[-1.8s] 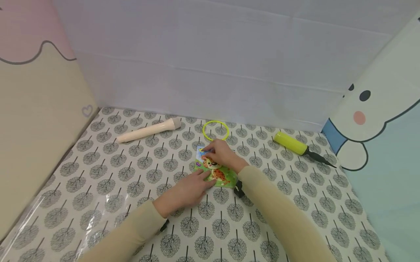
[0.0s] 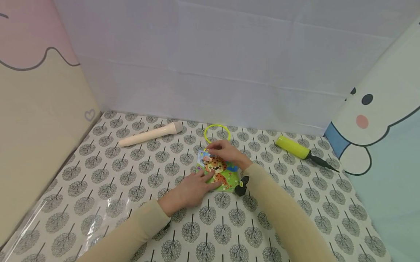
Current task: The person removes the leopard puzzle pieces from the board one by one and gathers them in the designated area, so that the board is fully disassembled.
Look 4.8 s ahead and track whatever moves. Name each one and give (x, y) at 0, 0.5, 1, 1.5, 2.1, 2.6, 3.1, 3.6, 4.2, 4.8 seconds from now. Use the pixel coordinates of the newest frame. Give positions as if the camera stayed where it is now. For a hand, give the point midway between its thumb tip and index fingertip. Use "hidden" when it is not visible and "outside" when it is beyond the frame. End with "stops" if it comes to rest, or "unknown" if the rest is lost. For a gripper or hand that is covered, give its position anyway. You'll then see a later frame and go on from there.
puzzle piece with sky, yellow logo and leopard ear: (205, 156) (230, 154) (247, 158) stops
puzzle piece with spotted leopard forehead: (217, 158) (217, 158) (217, 158) (217, 158) (217, 158) (217, 158) (215, 158) (216, 158) (220, 158) (242, 159)
right hand: (206, 151) (230, 147) (246, 152) (243, 155) (226, 154) (212, 157) (210, 156) (211, 154) (215, 152) (239, 151)

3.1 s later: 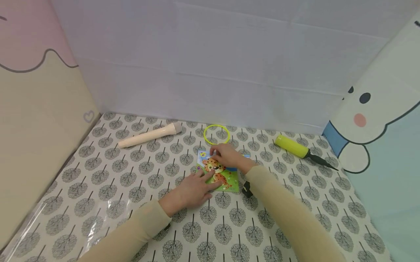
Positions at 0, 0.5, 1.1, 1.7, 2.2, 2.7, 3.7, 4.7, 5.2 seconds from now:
puzzle piece with spotted leopard forehead: (215, 158) (216, 157) (220, 158) (242, 159) (258, 160) (259, 162) hidden (262, 161) (262, 161)
right hand: (210, 156) (210, 154) (215, 152) (238, 151) (254, 153) (256, 156) (233, 153) (220, 157) (220, 158)

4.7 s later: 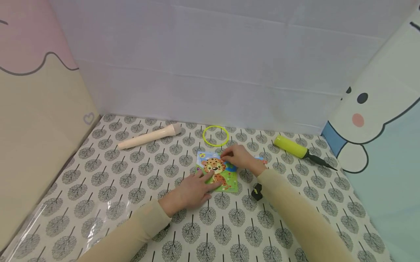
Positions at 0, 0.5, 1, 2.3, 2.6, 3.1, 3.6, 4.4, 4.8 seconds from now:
puzzle piece with blue sky and green tree: (228, 161) (229, 161) (229, 161) (235, 161) (252, 159) (271, 164) (274, 165) stops
right hand: (219, 158) (219, 159) (219, 159) (230, 154) (244, 152) (264, 157) (268, 158) (267, 155) (263, 152)

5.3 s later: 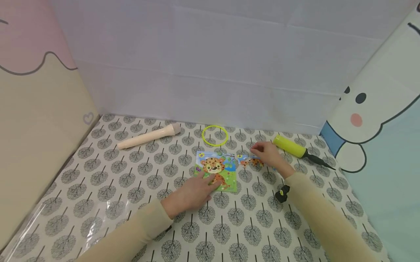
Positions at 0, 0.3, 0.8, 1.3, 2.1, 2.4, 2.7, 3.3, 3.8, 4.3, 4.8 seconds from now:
puzzle piece with grass and leopard cheek: (202, 168) (202, 168) (202, 168) (202, 168) (202, 168) (202, 168) (202, 169) (203, 169) (206, 166) (222, 167) (243, 173)
right hand: (250, 150) (241, 152) (232, 152) (218, 156) (202, 164) (200, 165) (200, 164) (201, 164) (202, 160) (218, 162) (238, 168)

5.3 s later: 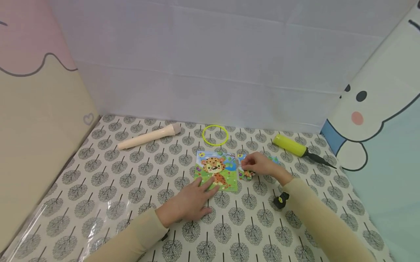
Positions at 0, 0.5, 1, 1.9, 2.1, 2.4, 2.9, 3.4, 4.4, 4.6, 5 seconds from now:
puzzle piece with leopard nose and mouth: (216, 170) (216, 170) (216, 170) (216, 170) (215, 169) (215, 168) (215, 168) (216, 168) (253, 170) (258, 172) (260, 174)
right hand: (241, 168) (242, 167) (234, 164) (214, 162) (214, 162) (214, 162) (214, 161) (215, 160) (253, 163) (257, 164) (259, 166)

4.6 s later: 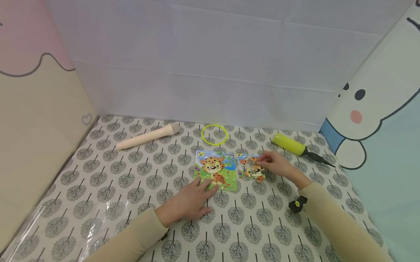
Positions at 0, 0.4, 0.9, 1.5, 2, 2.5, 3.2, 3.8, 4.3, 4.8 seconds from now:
right hand: (256, 164) (258, 166) (258, 165) (243, 165) (225, 166) (219, 167) stops

